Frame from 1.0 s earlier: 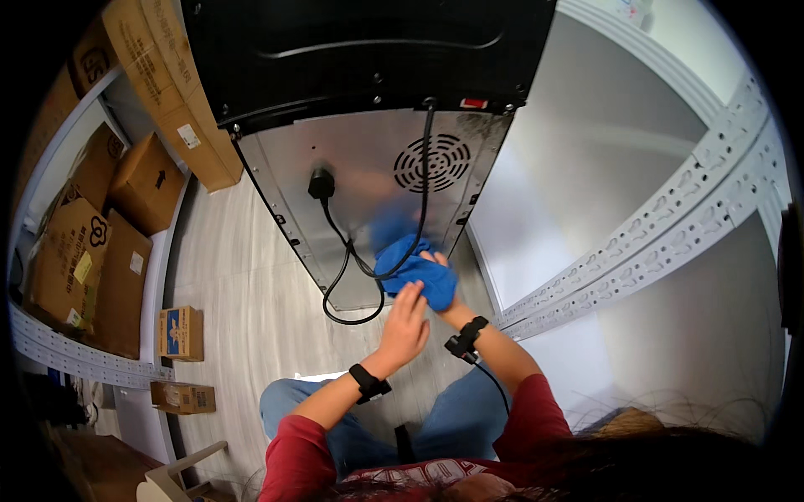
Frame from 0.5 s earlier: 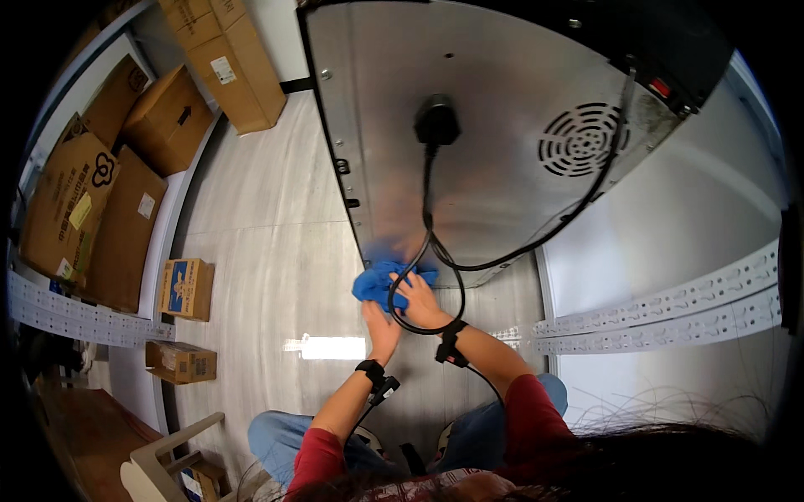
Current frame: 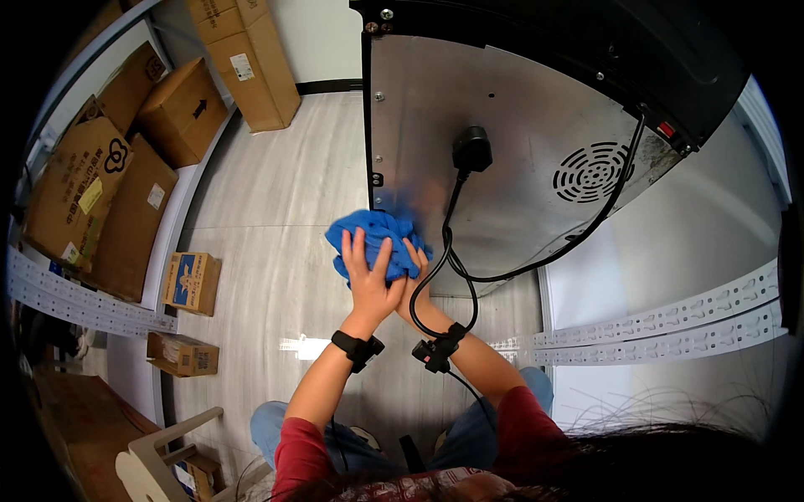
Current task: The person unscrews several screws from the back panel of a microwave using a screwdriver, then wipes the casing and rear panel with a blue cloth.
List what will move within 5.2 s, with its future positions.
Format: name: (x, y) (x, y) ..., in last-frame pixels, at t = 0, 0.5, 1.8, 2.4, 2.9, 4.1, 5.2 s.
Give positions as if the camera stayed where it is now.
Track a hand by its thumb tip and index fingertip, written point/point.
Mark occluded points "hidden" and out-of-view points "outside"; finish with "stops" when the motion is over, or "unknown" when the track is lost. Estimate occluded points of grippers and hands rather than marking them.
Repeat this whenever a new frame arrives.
blue cloth: (376, 246) (383, 227) (527, 272) (611, 217) (663, 130) hidden hidden
left hand: (398, 268)/(390, 239) (412, 258)/(408, 220) (525, 293)/(535, 261) (619, 285)/(622, 224) (582, 101)/(574, 22) unknown
right hand: (381, 272)/(388, 247) (380, 255)/(398, 224) (524, 276)/(541, 258) (580, 236)/(604, 208) (668, 154)/(672, 103) unknown

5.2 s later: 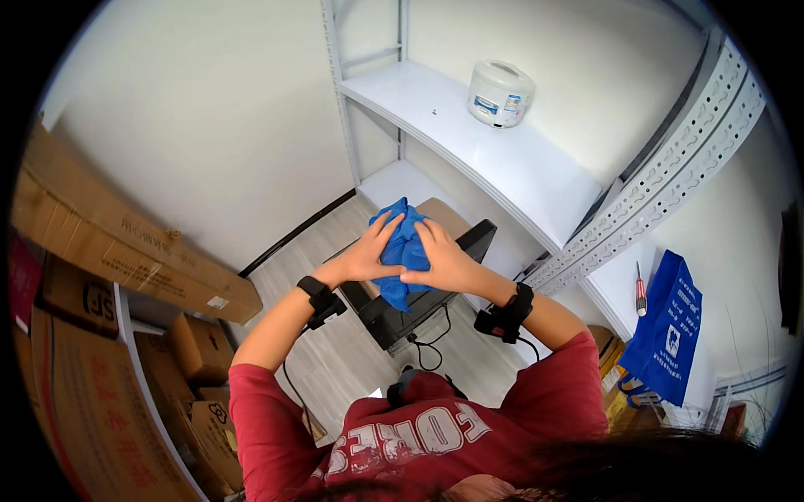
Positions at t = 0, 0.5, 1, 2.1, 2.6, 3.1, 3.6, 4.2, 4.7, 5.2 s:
blue cloth: (401, 248) (432, 207) (371, 229) (423, 256) (380, 238) (385, 250) (373, 299) (404, 218) (383, 106) (380, 80)
left hand: (403, 267)/(402, 211) (430, 214)/(444, 172) (359, 235)/(389, 200) (413, 273)/(437, 267) (366, 243)/(386, 236) (375, 259)/(396, 250) (355, 295)/(373, 299) (385, 219)/(397, 205) (374, 127)/(384, 102) (387, 58)/(397, 52)
right hand: (408, 270)/(418, 220) (438, 225)/(458, 184) (357, 248)/(369, 222) (410, 274)/(427, 273) (360, 256)/(379, 252) (376, 271)/(391, 264) (346, 311)/(360, 311) (383, 225)/(398, 224) (384, 103)/(388, 92) (390, 82)/(410, 76)

